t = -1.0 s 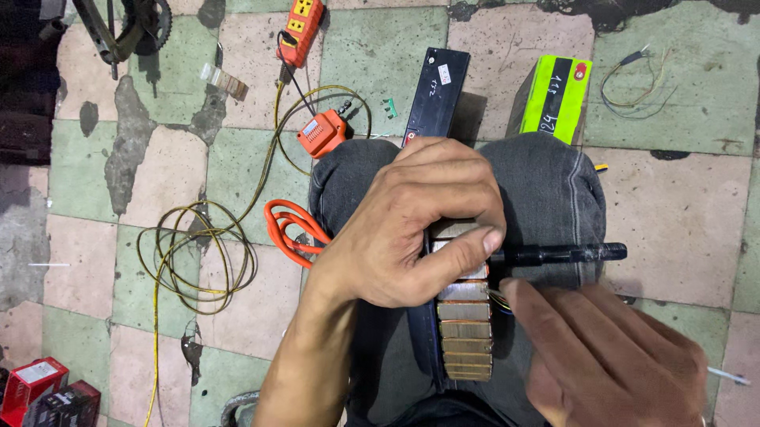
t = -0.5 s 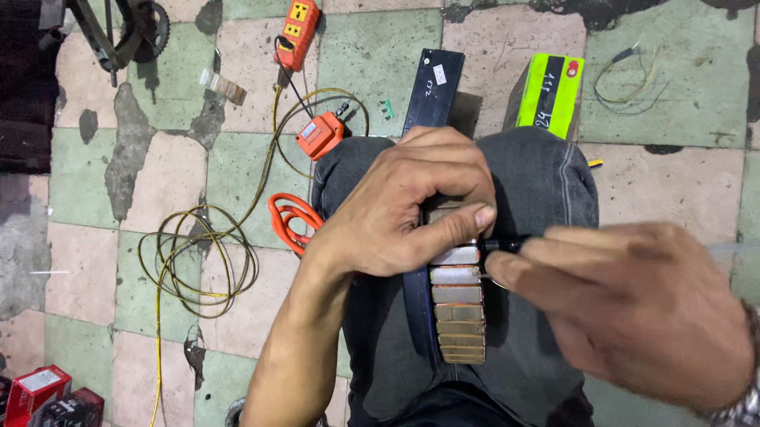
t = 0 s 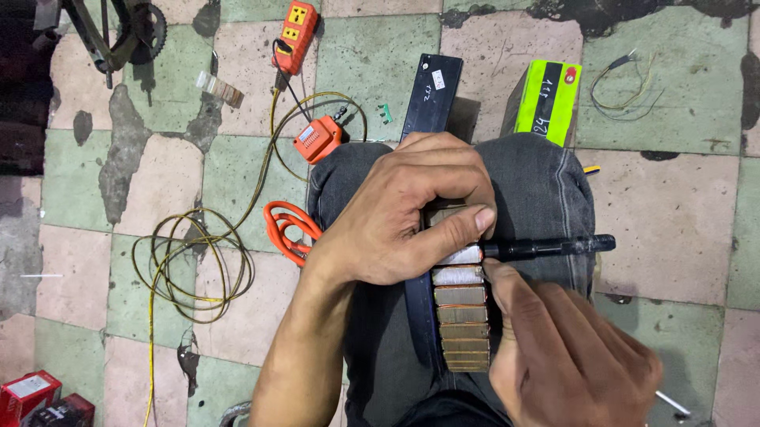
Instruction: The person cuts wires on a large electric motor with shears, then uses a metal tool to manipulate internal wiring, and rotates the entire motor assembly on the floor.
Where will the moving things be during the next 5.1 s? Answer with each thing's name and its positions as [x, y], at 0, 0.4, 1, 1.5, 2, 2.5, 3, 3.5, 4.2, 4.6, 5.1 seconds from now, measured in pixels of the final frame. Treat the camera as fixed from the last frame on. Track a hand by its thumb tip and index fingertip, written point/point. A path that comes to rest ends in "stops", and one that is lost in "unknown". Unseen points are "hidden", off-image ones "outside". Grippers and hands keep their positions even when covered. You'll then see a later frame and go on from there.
thin metal rod tool with hooked end: [665, 399] [655, 415] [677, 186] [644, 158] [685, 300] [707, 279] [662, 378] [686, 340] [683, 166] [584, 312] outside
left hand: [493, 223]/[467, 221] [491, 223]/[467, 223] [488, 223]/[470, 222] [481, 235]/[456, 233] [488, 231]/[469, 230] [490, 223]/[473, 216] [487, 217]/[475, 214] [481, 214]/[465, 212] [490, 233]/[476, 231] [488, 168]/[441, 129] [498, 188]/[431, 199]
right hand: [521, 291]/[506, 264] [517, 300]/[512, 281] [548, 291]/[503, 267] [543, 304]/[499, 277] [520, 319]/[493, 266] [535, 315]/[495, 257] [508, 294]/[497, 265] [516, 312]/[488, 257] [544, 286]/[503, 262] [545, 369]/[540, 346] [483, 314]/[451, 335]

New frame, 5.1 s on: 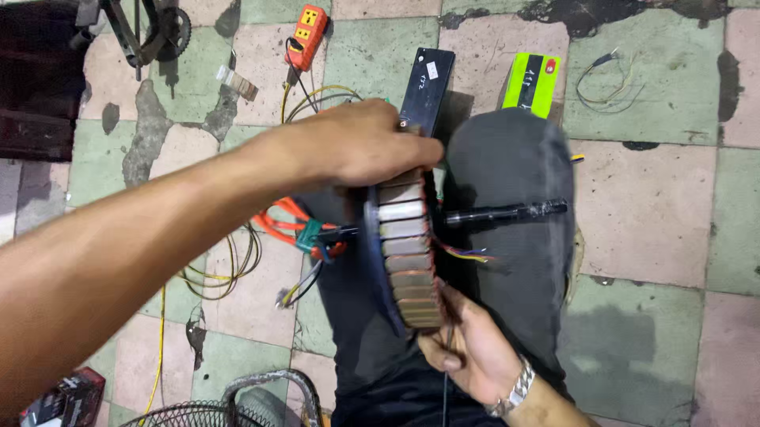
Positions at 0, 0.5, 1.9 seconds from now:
round electric hub motor stator with axle and orange cable: [406, 237] [505, 54] [470, 98]
thin metal rod tool with hooked end: [446, 385] [641, 189] hidden
left hand: [436, 154]/[388, 169] [410, 31]/[416, 44] [427, 108]/[400, 125]
right hand: [439, 281]/[408, 298] [589, 80]/[580, 102] [518, 96]/[542, 86]

